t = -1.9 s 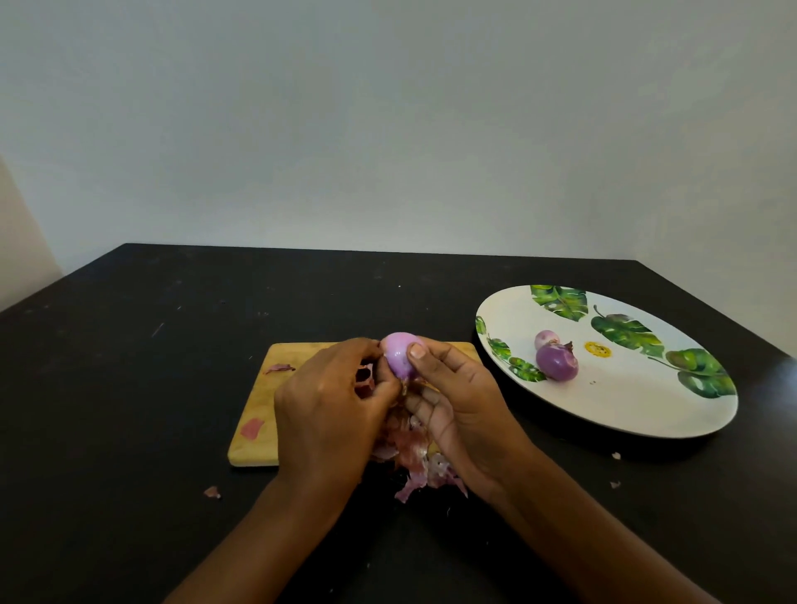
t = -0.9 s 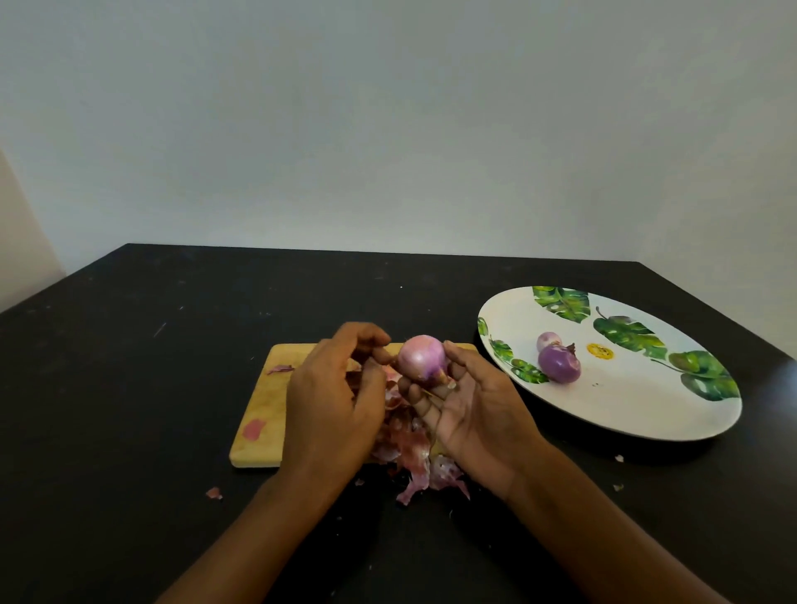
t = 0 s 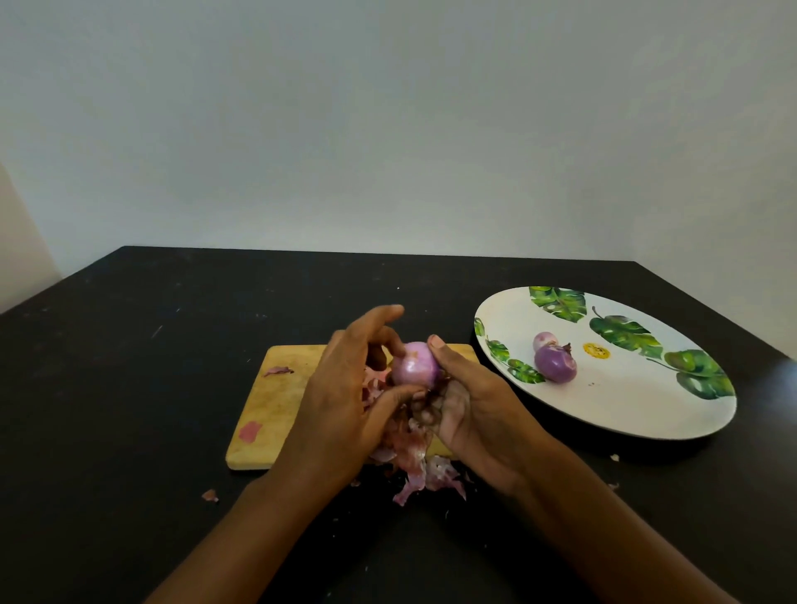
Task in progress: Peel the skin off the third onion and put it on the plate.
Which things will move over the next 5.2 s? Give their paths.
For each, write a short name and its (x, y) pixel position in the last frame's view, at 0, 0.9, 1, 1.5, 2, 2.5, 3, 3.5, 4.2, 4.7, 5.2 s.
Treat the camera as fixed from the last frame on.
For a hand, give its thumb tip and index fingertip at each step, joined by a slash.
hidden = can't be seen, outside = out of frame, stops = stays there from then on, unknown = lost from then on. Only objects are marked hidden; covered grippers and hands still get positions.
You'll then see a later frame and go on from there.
small pinkish-purple onion: (416, 366) (406, 364) (403, 362) (418, 364) (421, 369) (426, 373) (415, 405) (423, 383) (423, 381) (419, 391) (419, 361)
left hand: (419, 389)/(408, 309) (386, 352)/(388, 348) (369, 347)/(375, 351) (356, 337)/(353, 394) (425, 389)/(412, 344) (420, 394)/(408, 383) (434, 451)/(410, 376) (444, 422)/(408, 336) (458, 425)/(407, 340) (389, 377)/(385, 317) (389, 371)/(398, 365)
right hand: (424, 337)/(386, 356) (412, 354)/(400, 345) (411, 354)/(399, 340) (425, 386)/(415, 326) (423, 406)/(423, 314) (420, 416)/(420, 322) (426, 445)/(416, 315) (438, 418)/(419, 310) (440, 414)/(419, 310) (437, 416)/(418, 312) (417, 380)/(438, 312)

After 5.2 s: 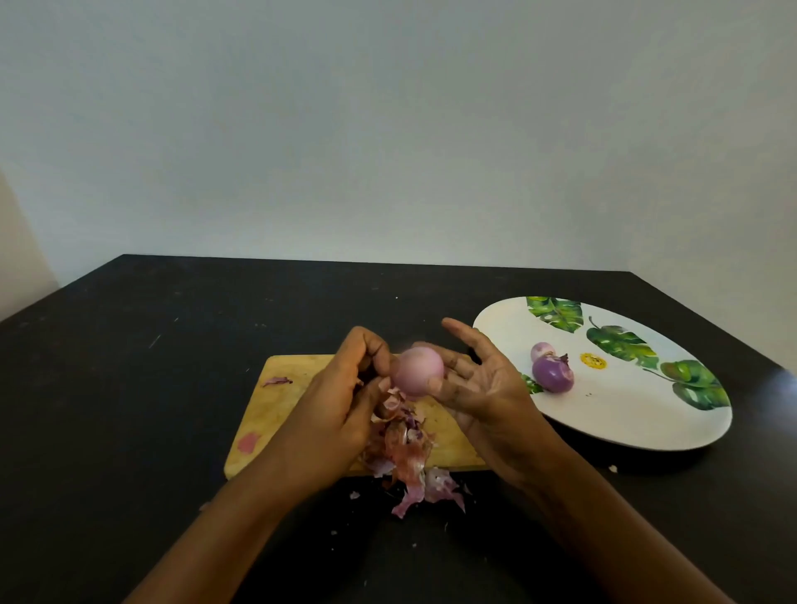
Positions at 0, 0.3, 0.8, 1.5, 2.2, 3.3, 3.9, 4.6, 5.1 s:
small pinkish-purple onion: (418, 371) (446, 354) (425, 367) (420, 372) (419, 367) (425, 369) (422, 375) (412, 368) (415, 366)
left hand: (389, 382)/(399, 376) (394, 367)/(409, 361) (419, 378)/(402, 310) (423, 384)/(394, 317) (426, 381)/(378, 309) (409, 380)/(385, 324) (405, 388)/(374, 310) (392, 377)/(378, 337) (387, 367)/(356, 330)
right hand: (416, 390)/(437, 323) (451, 367)/(455, 318) (445, 386)/(422, 320) (438, 380)/(401, 336) (442, 379)/(407, 329) (449, 378)/(412, 332) (446, 383)/(411, 333) (432, 377)/(415, 329) (419, 372)/(422, 324)

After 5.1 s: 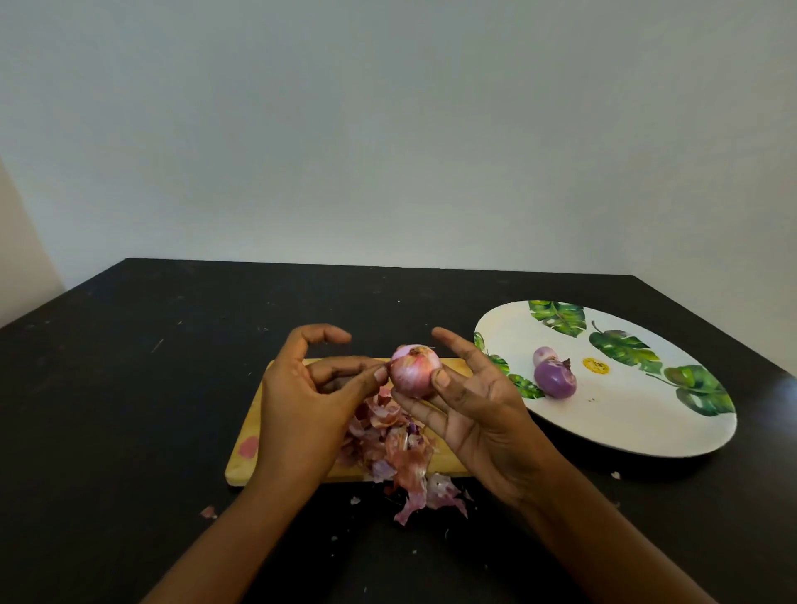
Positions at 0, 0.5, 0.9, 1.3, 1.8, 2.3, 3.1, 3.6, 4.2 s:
small pinkish-purple onion: (416, 371) (437, 362) (411, 374) (408, 381) (432, 372) (424, 381) (423, 384) (421, 389) (417, 390)
left hand: (387, 372)/(357, 335) (425, 387)/(408, 375) (395, 374)/(371, 325) (380, 374)/(371, 343) (360, 381)/(364, 317) (430, 392)/(409, 340) (424, 398)/(415, 360) (413, 398)/(409, 373) (395, 380)/(398, 363)
right hand: (419, 377)/(423, 329) (443, 367)/(450, 332) (425, 372)/(414, 347) (412, 394)/(428, 339) (452, 348)/(417, 362) (442, 348)/(396, 376) (440, 353)/(397, 383) (431, 356)/(391, 385) (426, 361)/(388, 388)

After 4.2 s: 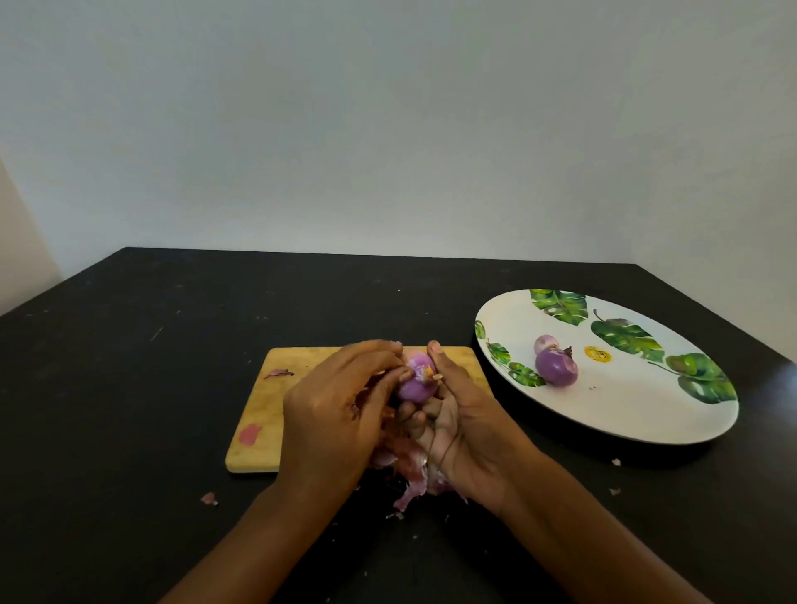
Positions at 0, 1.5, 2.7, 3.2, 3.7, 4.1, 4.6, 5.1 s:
small pinkish-purple onion: (417, 377) (421, 376) (415, 378) (401, 381) (419, 379) stops
left hand: (395, 367)/(398, 349) (410, 377)/(404, 348) (414, 367)/(405, 344) (346, 338)/(349, 333) (410, 367)/(411, 340) (400, 373)/(395, 342) (401, 382)/(398, 349) (406, 376)/(402, 347)
right hand: (426, 348)/(388, 375) (428, 346)/(390, 369) (427, 344)/(377, 377) (417, 356)/(373, 383) (422, 341)/(380, 364) (412, 352)/(389, 365) stops

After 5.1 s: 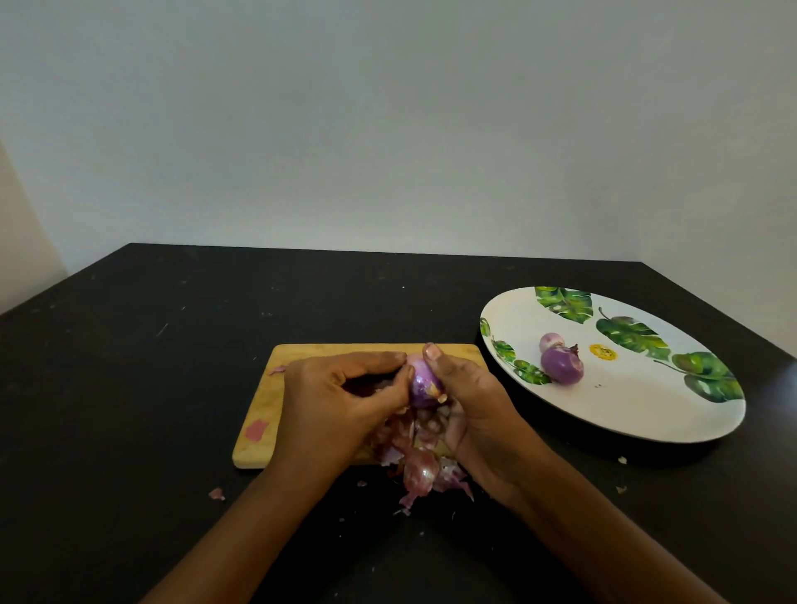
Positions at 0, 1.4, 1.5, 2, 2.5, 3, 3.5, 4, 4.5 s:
small pinkish-purple onion: (425, 380) (428, 372) (429, 372) (424, 368) (416, 374) (409, 375) (427, 368) (427, 371) (422, 388)
left hand: (414, 373)/(409, 344) (415, 374)/(411, 342) (419, 375)/(413, 343) (414, 373)/(409, 344) (400, 366)/(396, 351) (339, 332)/(329, 298) (417, 381)/(393, 340) (421, 390)/(405, 330) (406, 390)/(414, 336)
right hand: (422, 349)/(401, 364) (431, 344)/(405, 358) (433, 348)/(408, 357) (428, 349)/(407, 354) (420, 361)/(402, 356) (409, 387)/(398, 337) (413, 408)/(408, 341) (414, 417)/(409, 343) (412, 432)/(411, 350)

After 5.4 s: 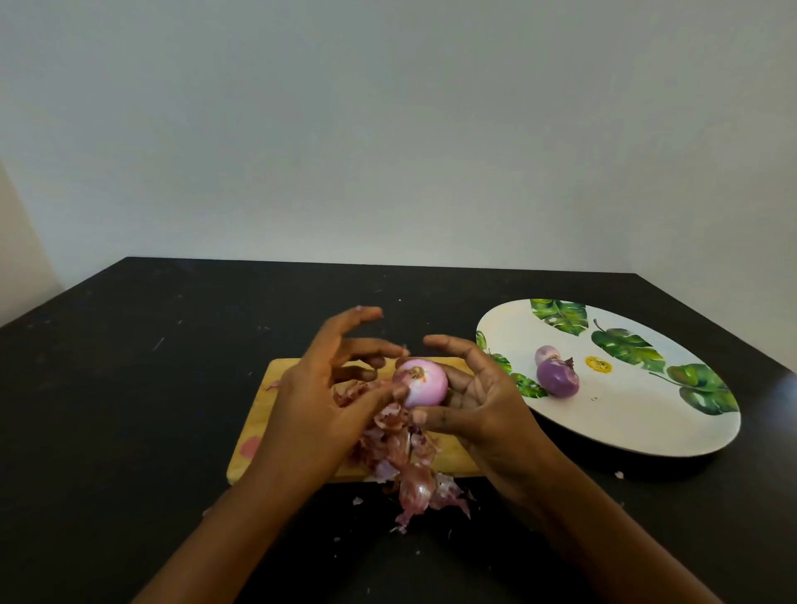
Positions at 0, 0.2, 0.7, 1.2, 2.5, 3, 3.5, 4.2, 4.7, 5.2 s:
small pinkish-purple onion: (421, 384) (418, 392) (411, 409) (414, 398) (425, 373) (409, 392) (416, 390) (407, 392) (414, 385) (408, 387)
left hand: (414, 382)/(389, 308) (404, 402)/(402, 332) (396, 420)/(390, 365) (396, 407)/(387, 335) (377, 378)/(372, 314) (395, 383)/(399, 337) (393, 395)/(392, 368) (393, 398)/(384, 371) (394, 386)/(390, 369) (393, 397)/(387, 366)
right hand: (412, 426)/(420, 344) (406, 434)/(419, 351) (405, 451)/(411, 360) (406, 444)/(417, 354) (418, 406)/(426, 343) (395, 433)/(406, 366) (402, 434)/(418, 351) (388, 427)/(414, 343) (389, 427)/(422, 343) (388, 419)/(403, 371)

